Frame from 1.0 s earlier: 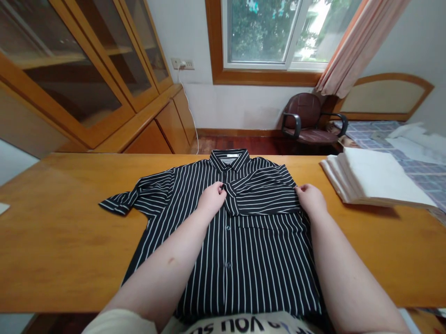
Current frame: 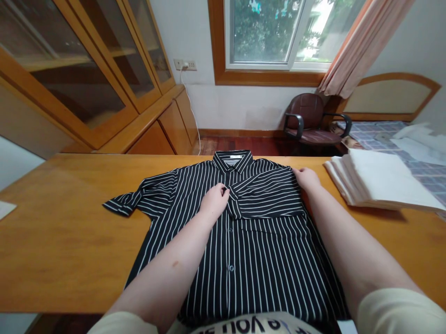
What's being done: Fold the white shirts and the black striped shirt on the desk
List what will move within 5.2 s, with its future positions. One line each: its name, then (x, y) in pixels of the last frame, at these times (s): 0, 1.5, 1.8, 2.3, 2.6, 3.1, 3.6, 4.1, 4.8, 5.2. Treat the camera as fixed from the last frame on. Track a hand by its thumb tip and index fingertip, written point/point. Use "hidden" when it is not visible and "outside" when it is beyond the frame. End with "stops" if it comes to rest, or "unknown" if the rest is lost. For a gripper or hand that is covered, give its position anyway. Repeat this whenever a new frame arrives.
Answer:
left hand: (227, 190)/(226, 192) (248, 159)/(247, 152) (246, 158)/(248, 154) (248, 159)/(251, 160) (256, 164)/(255, 157) (256, 160)/(252, 152) (235, 192)/(232, 187) (228, 187)/(230, 181) (244, 209)/(249, 193) (244, 210)/(245, 184)
right hand: (293, 170)/(295, 177) (300, 177)/(300, 180) (279, 169)/(276, 168) (287, 165)/(285, 169) (287, 166)/(285, 170) (301, 176)/(299, 171) (291, 184)/(292, 176) (294, 184)/(294, 175) (284, 188)/(285, 177) (286, 187)/(289, 176)

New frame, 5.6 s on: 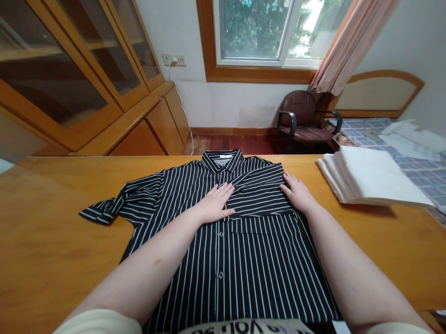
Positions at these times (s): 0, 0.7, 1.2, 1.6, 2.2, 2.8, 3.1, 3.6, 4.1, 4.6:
left hand: (236, 211)/(236, 188) (236, 212)/(236, 189) (234, 205)/(232, 184) (220, 194)/(217, 178) (119, 216)/(116, 215) (196, 182)/(192, 180) (217, 200)/(219, 190) (166, 181)/(169, 178) (162, 188)/(161, 188) (175, 185)/(173, 173)
right hand: (282, 185)/(284, 174) (266, 177)/(273, 167) (255, 180)/(264, 168) (232, 192)/(239, 179) (228, 195)/(240, 178) (219, 196)/(218, 197) (216, 192)/(216, 193) (221, 190)/(221, 197) (228, 186)/(229, 190) (230, 186)/(232, 193)

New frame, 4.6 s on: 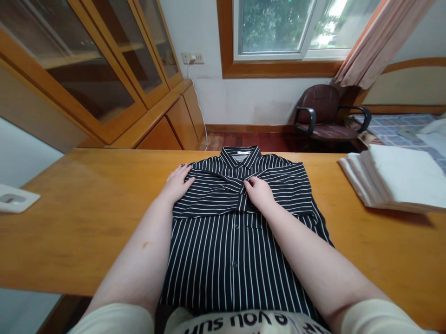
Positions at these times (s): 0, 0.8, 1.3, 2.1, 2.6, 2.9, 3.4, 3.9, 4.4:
left hand: (194, 177)/(192, 166) (184, 166)/(182, 160) (194, 173)/(191, 162) (181, 200)/(180, 191) (189, 200)/(184, 187) (171, 219)/(171, 213) (145, 278)/(149, 276) (197, 204)/(194, 193) (216, 169)/(210, 160)
right hand: (246, 181)/(247, 187) (250, 179)/(250, 187) (251, 178)/(253, 185) (234, 195)/(234, 181) (238, 186)/(239, 173) stops

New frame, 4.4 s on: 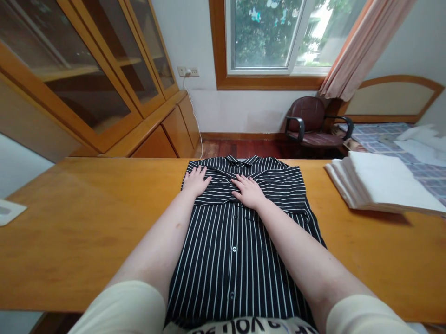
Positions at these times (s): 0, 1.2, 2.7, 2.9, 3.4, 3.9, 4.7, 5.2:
black striped shirt: (236, 231) (234, 236) (237, 234) (237, 234) (237, 241) (237, 243) (239, 231) (240, 230)
left hand: (211, 177)/(205, 168) (198, 172)/(200, 163) (216, 178)/(216, 170) (211, 172)/(213, 172) (185, 184)/(189, 183) (194, 212)/(197, 193) (210, 180)/(204, 176) (220, 182)/(215, 172)
right hand: (232, 193)/(232, 180) (288, 177)/(288, 163) (267, 180)/(266, 176) (274, 171)/(272, 172) (306, 180)/(306, 179) (294, 212)/(290, 200) (275, 188)/(280, 180) (266, 188)/(266, 175)

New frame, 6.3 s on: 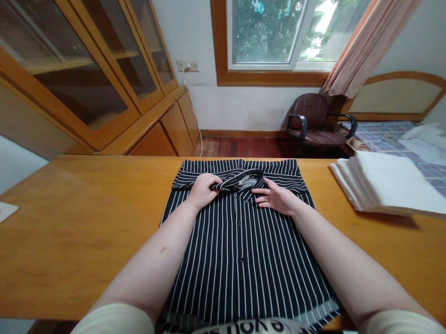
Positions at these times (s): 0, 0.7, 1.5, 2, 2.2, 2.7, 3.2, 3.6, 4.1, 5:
left hand: (217, 188)/(221, 186) (217, 200)/(228, 199) (194, 170)/(193, 169) (178, 172)/(177, 176) (174, 172)/(175, 176) (175, 176)/(172, 181) (203, 176)/(198, 166) (198, 177)/(190, 168) (213, 180)/(209, 167) (242, 218)/(246, 215)
right hand: (268, 182)/(260, 179) (260, 199)/(267, 194) (290, 176)/(295, 181) (302, 176)/(305, 181) (304, 175)/(307, 179) (301, 179)/(306, 185) (286, 179)/(289, 171) (282, 186)/(284, 174) (278, 186)/(281, 170) (275, 187)/(267, 181)

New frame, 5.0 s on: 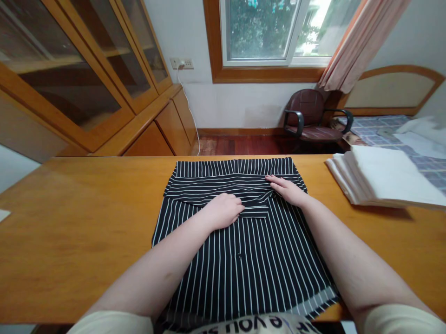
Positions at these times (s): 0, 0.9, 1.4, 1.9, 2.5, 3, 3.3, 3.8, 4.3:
left hand: (239, 215)/(244, 213) (254, 239)/(262, 222) (250, 211)/(254, 207) (246, 205)/(250, 205) (250, 218)/(255, 218) (251, 232)/(258, 229) (248, 209)/(253, 200) (222, 193)/(225, 184) (211, 180)/(215, 178)
right hand: (271, 183)/(264, 178) (268, 189)/(261, 180) (269, 206)/(270, 195) (269, 198)/(272, 198) (271, 198)/(270, 198) (273, 187)/(275, 190) (270, 185)/(268, 177) unknown

